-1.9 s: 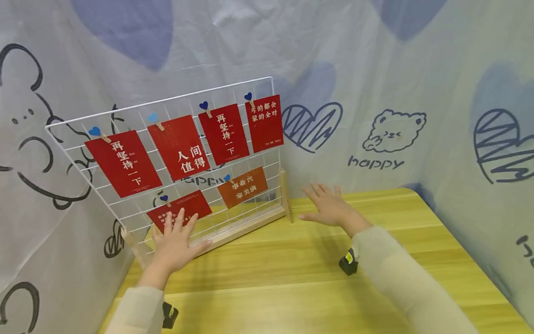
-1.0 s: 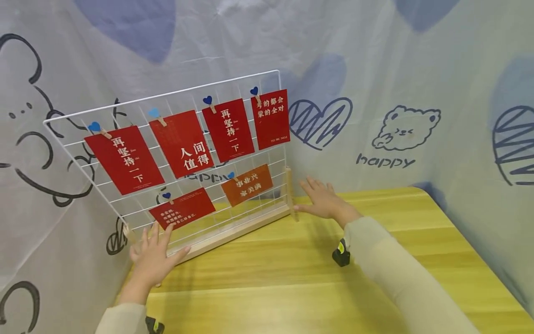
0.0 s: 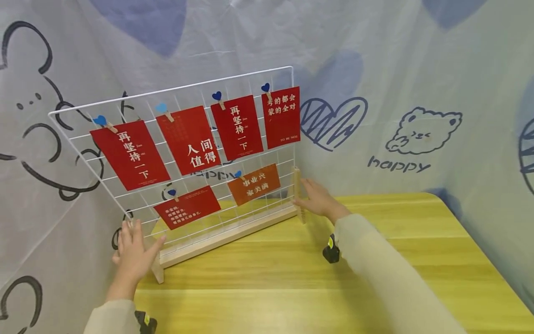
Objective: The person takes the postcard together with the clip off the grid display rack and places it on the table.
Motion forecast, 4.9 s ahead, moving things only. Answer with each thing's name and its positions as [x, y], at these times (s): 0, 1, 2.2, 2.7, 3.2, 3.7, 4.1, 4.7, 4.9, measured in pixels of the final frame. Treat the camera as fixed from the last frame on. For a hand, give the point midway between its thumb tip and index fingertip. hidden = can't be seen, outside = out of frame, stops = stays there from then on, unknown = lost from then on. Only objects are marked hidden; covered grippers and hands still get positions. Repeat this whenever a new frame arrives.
white wire grid rack with wooden base: [203, 165] [203, 165] [205, 167] [207, 168] [209, 168] [210, 168] stops
left hand: [154, 223] [146, 216] [144, 217] stops
right hand: [294, 188] [288, 175] stops

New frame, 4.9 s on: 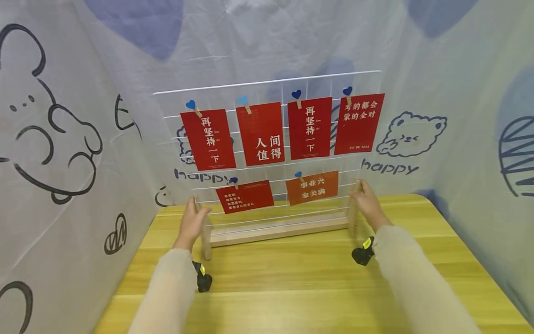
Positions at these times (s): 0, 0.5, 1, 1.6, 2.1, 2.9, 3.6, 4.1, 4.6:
left hand: [202, 198] [203, 198] [204, 198] [204, 199] [203, 199] [200, 203] [194, 185] [190, 167] [185, 145]
right hand: [349, 183] [349, 183] [348, 182] [350, 182] [350, 182] [340, 188] [298, 185] [277, 182] [263, 174]

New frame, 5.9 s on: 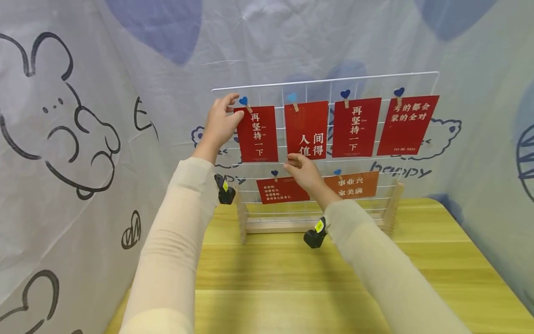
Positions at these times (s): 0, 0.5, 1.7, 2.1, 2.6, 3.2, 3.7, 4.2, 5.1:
red postcard reading 再坚持一下: [257, 135] [257, 135] [256, 136] [257, 137] [256, 141] [257, 144] [265, 149] [269, 157] [286, 172]
blue heart wooden clip: [246, 103] [246, 103] [246, 105] [246, 105] [245, 107] [242, 104] [238, 113] [240, 126] [239, 148]
left hand: [240, 105] [240, 100] [244, 101] [243, 103] [241, 104] [239, 104] [234, 113] [237, 126] [237, 146]
right hand: [282, 160] [279, 158] [274, 158] [273, 159] [274, 162] [277, 165] [283, 170] [285, 178] [302, 192]

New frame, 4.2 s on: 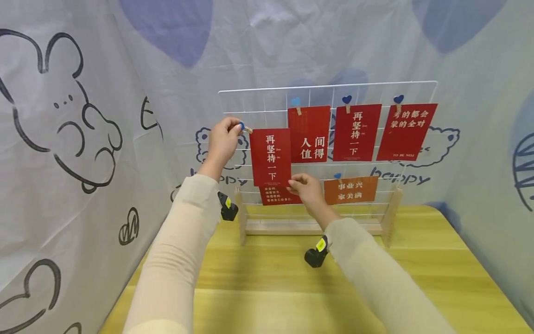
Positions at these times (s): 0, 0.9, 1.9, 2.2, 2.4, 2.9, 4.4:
red postcard reading 再坚持一下: [271, 158] [287, 172] [309, 198] [319, 205] [327, 209] [346, 223] hidden
blue heart wooden clip: [244, 127] [242, 148] [236, 183] [233, 192] [230, 198] [221, 214] [215, 247]
left hand: [241, 127] [241, 147] [234, 179] [232, 187] [229, 193] [221, 209] [216, 241]
right hand: [287, 180] [302, 194] [323, 219] [333, 226] [340, 230] [356, 243] unknown

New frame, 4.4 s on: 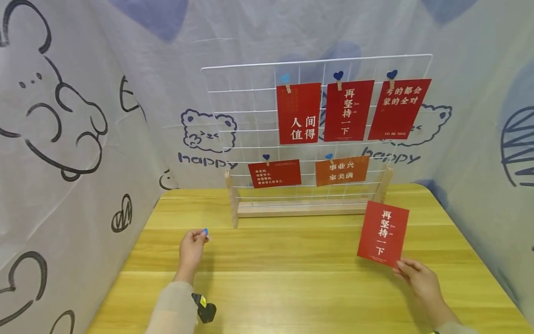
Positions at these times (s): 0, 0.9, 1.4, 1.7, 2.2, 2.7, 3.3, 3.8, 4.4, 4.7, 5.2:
red postcard reading 再坚持一下: hidden [396, 251] [393, 255] [396, 257] [397, 254] [393, 253] [396, 255] [400, 265] stops
blue heart wooden clip: [206, 234] [203, 253] [205, 259] [205, 259] [208, 259] stops
left hand: [207, 228] [202, 247] [204, 252] [205, 254] [208, 255] [210, 256] [209, 255] [203, 250] [207, 233] [213, 220] [222, 203]

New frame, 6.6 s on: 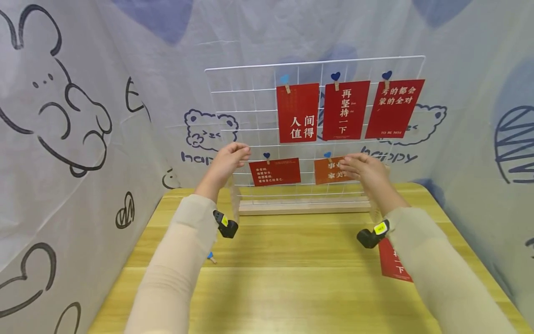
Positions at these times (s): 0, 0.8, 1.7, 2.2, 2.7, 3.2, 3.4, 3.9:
left hand: [248, 149] [257, 123] [271, 96] [275, 86] [284, 81] [287, 80] [285, 82] [283, 83]
right hand: [337, 157] [324, 142] [318, 130] [316, 128] stops

